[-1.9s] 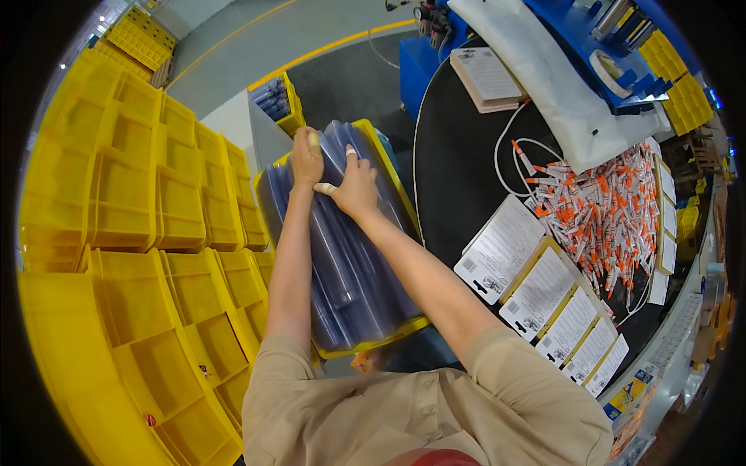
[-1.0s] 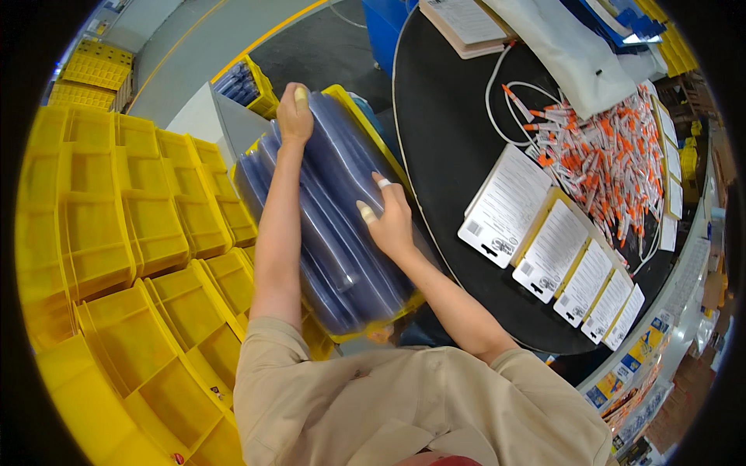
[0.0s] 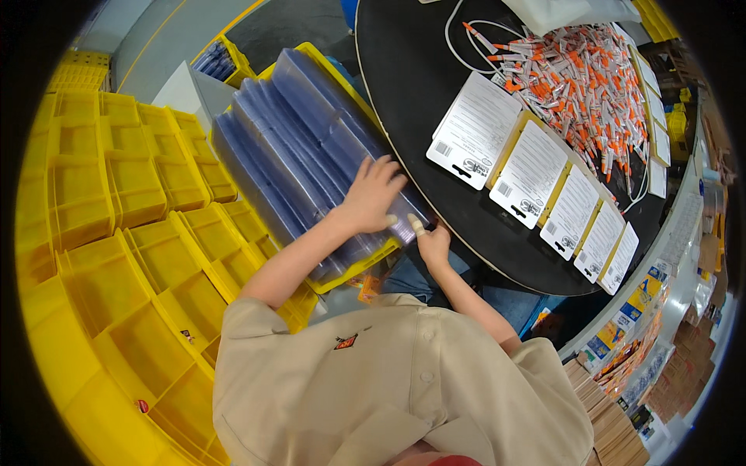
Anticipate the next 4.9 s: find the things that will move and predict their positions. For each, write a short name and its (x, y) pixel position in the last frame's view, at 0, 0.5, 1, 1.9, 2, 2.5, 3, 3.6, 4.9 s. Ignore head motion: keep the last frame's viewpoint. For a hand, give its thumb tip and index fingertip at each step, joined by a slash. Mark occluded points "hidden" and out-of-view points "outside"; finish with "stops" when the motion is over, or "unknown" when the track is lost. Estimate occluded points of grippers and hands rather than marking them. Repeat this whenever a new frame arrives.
stack of clear plastic blisters: (410, 227) (418, 251) (370, 230) (370, 189) (376, 185) (456, 188) (536, 247) (380, 69) (522, 55)
short stack of clear plastic blisters: hidden hidden hidden hidden hidden hidden hidden (386, 80) (431, 71)
left hand: (392, 216)/(407, 177) (393, 217)/(420, 198) (263, 98)/(252, 77) (288, 49)/(267, 33) (308, 69)/(293, 46) (463, 212)/(457, 148) (548, 267)/(542, 217) (404, 66)/(375, 45) (530, 39)/(524, 43)
right hand: (410, 218)/(431, 206) (426, 248)/(439, 238) (366, 220)/(374, 201) (358, 192)/(375, 163) (368, 190)/(386, 156) (475, 203)/(522, 173) (549, 253)/(540, 247) (587, 121)/(603, 103) (634, 144)/(643, 135)

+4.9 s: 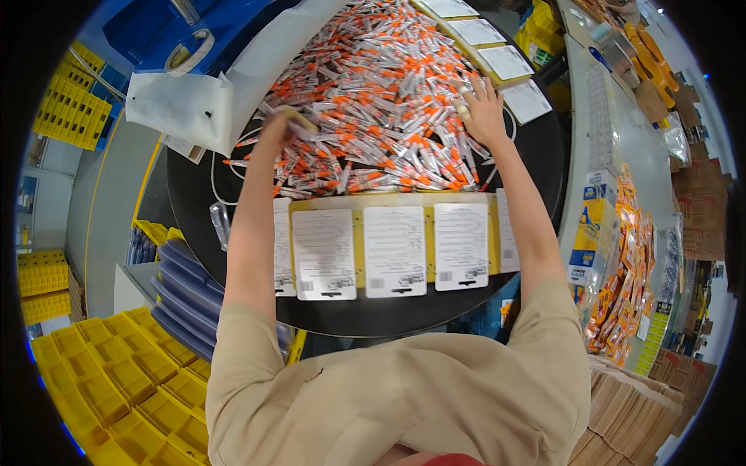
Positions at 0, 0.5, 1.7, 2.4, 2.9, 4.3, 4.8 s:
stack of clear plastic blisters: (298, 126) (333, 255) (451, 234) (378, 243) (302, 241) (237, 256) (318, 246)
pile of orange-capped glue tubes: (367, 111) (368, 135) stops
white printed blister card: (460, 246) (432, 254) hidden hidden hidden hidden hidden
white printed blister card: hidden hidden hidden hidden hidden (264, 245) (323, 256)
white printed blister card: hidden hidden hidden hidden hidden (414, 244) (456, 246)
orange-capped glue tube: hidden hidden (501, 153) (473, 234) (473, 234) (473, 234) hidden
left hand: (292, 107)/(294, 113) (335, 251)/(323, 217) (459, 234)/(441, 210) (385, 238)/(369, 217) (326, 232)/(301, 219) (245, 243)/(229, 237) (328, 262)/(313, 223)
right hand: (455, 102)/(461, 82) (436, 286)/(425, 267) (496, 156)/(495, 142) (458, 159)/(464, 156) (422, 245)/(409, 223) (436, 233)/(442, 227) (461, 246)/(471, 221)

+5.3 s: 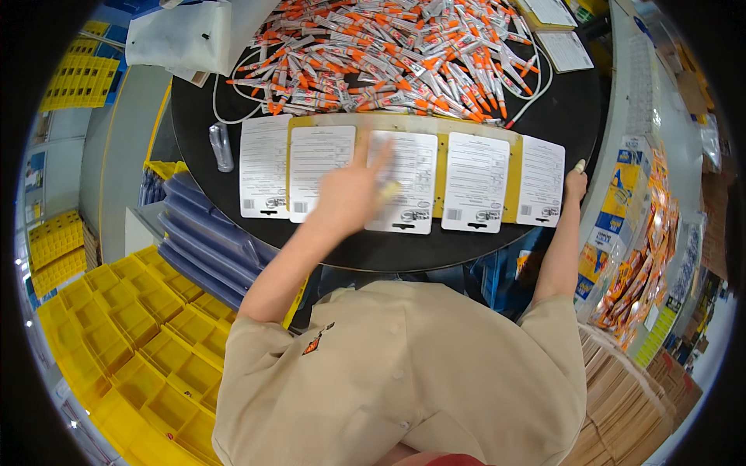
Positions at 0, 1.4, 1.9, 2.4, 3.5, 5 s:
round black turntable: (387, 61) (405, 53) (397, 51) stops
pile of orange-capped glue tubes: (387, 63) (415, 27) (421, 18) (431, 23) (431, 36) (398, 48)
stack of printed backing cards: hidden hidden outside outside (558, 460) (471, 143)
left hand: (387, 192)/(384, 147) (328, 55)/(320, 31) (485, 69)/(487, 58) (476, 46)/(481, 30) (528, 145)/(531, 130) (423, 156)/(413, 129)
right hand: (580, 161)/(578, 172) (488, 240)/(492, 244) (514, 450)/(521, 446) outside (544, 465)/(561, 452) (521, 203)/(531, 167)

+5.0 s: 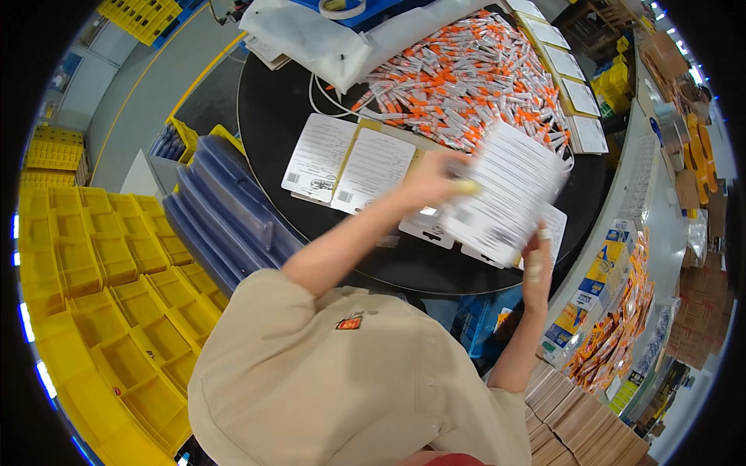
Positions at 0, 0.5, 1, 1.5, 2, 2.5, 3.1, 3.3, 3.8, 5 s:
stack of clear plastic blisters: hidden (270, 183) (312, 143) (504, 220) (466, 204) (425, 197) (364, 156) hidden hidden (378, 176)
stack of printed backing cards: (505, 192) (318, 159) (315, 149) stops
white printed blister card: hidden (456, 214) (381, 167) hidden hidden hidden hidden hidden hidden hidden
white printed blister card: (429, 216) (429, 216) (400, 162) hidden hidden hidden hidden hidden hidden hidden
orange-capped glue tube: hidden hidden hidden hidden (523, 210) (505, 222) (505, 222) (505, 222) (505, 222) hidden
left hand: (471, 190)/(465, 169) (298, 158)/(296, 153) (320, 130)/(315, 120) (507, 229)/(505, 207) (482, 208)/(475, 189) (448, 193)/(433, 176) (381, 161)/(366, 147) (411, 111)/(410, 104) (397, 160)/(387, 150) (373, 201)/(393, 154)
right hand: (530, 249)/(541, 225) (468, 247)/(471, 220) (419, 202)/(414, 185) (593, 202)/(594, 195) (530, 206)/(531, 194) (506, 164)/(509, 158) (464, 181)/(466, 171) (507, 202)/(510, 193) (552, 244)/(560, 242) (502, 228)/(516, 210)

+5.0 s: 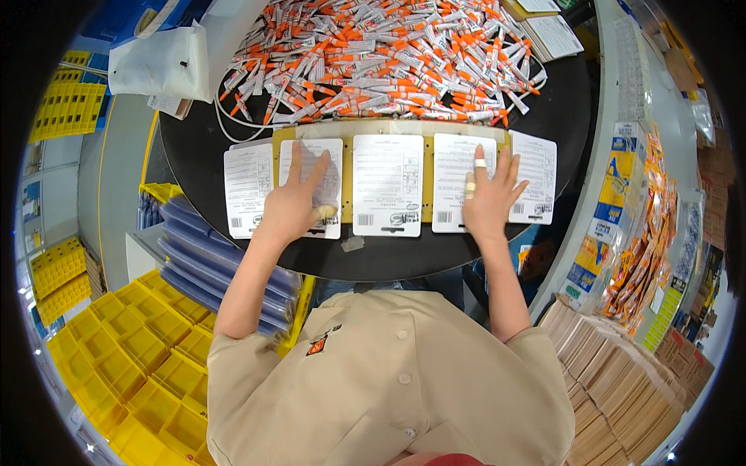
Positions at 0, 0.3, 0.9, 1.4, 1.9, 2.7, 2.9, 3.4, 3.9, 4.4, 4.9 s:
round black turntable: (379, 64) (374, 66) (375, 58) (369, 44) (381, 52) (376, 58) stops
stack of clear plastic blisters: (319, 181) hidden hidden hidden hidden (292, 205) (475, 245) (477, 167) (422, 182) (369, 181) (310, 172)
pile of orange-capped glue tubes: (382, 65) (382, 65) (381, 59) (371, 41) (380, 41) (385, 67) stops
white printed blister card: (310, 186) (309, 185) (240, 149) hidden hidden hidden hidden hidden hidden hidden hidden
white printed blister card: hidden hidden hidden (531, 127) (531, 127) (336, 223) hidden hidden hidden hidden hidden
white printed blister card: hidden hidden hidden (478, 150) (478, 150) (354, 167) hidden hidden hidden hidden hidden
orange-capped glue tube: hidden hidden hidden hidden hidden hidden hidden (522, 110) (495, 175) (487, 169) (487, 169)
orange-capped glue tube: hidden hidden hidden hidden hidden hidden hidden hidden hidden (451, 121) (410, 183)
left hand: (326, 207)/(325, 150) (335, 197)/(331, 150) (400, 99)/(385, 68) (300, 58)/(268, 52) (476, 76)/(468, 48) (311, 207)/(282, 162) (472, 252)/(487, 225) (489, 167)/(472, 147) (433, 168)/(418, 149) (378, 170)/(366, 157) (328, 167)/(305, 156)
right hand: (483, 178)/(494, 152) (578, 152)/(571, 161) (452, 260)/(444, 262) (556, 180)/(555, 186) (483, 245)/(491, 249) (366, 236)/(346, 227) (437, 182)/(435, 163) (519, 103)/(524, 94) (486, 138)/(487, 128) (464, 113)/(459, 102) (384, 110)/(387, 99)

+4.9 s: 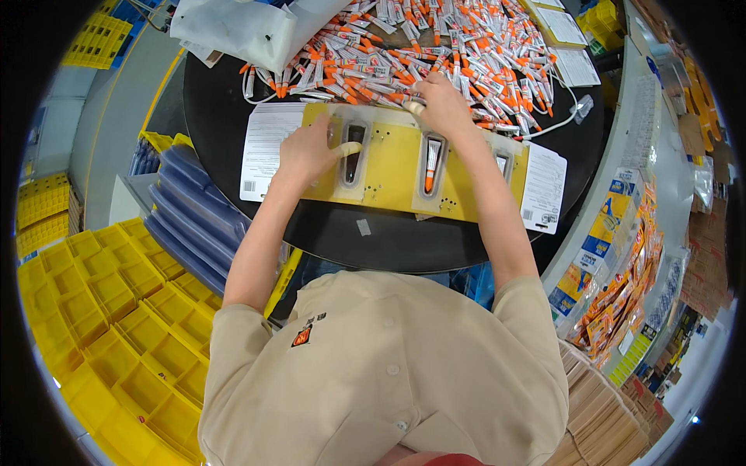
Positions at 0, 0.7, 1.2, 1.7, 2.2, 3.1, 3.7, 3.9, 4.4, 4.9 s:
stack of clear plastic blisters: (326, 146) (230, 171) (276, 164) (337, 157) hidden hidden (279, 184) (260, 168) (256, 177) (311, 148)
white printed blister card: hidden hidden hidden hidden hidden hidden (510, 189) (510, 189) (398, 197) hidden
white printed blister card: hidden (269, 153) (305, 154) (332, 163) (322, 158) (322, 158) hidden hidden hidden hidden
white printed blister card: hidden hidden hidden (412, 185) (400, 171) (272, 135) hidden hidden hidden hidden
white printed blister card: hidden (544, 190) (546, 186) (445, 168) (469, 190) hidden hidden hidden hidden hidden
left hand: (347, 144)/(325, 130) (252, 150)/(238, 149) (272, 146)/(265, 137) (346, 183)/(350, 134) (402, 203)/(422, 154) (417, 245)/(428, 233) (288, 191)/(277, 175) (269, 176)/(256, 153) (257, 197)/(257, 155) (310, 114)/(314, 104)
right hand: (411, 105)/(416, 95) (438, 156)/(434, 137) (560, 183)/(568, 179) (473, 165)/(481, 159) (511, 182)/(521, 161) (487, 258)/(478, 254) (494, 243)/(495, 245) (466, 252)/(480, 253) (441, 228)/(430, 206) (454, 166)/(453, 159)

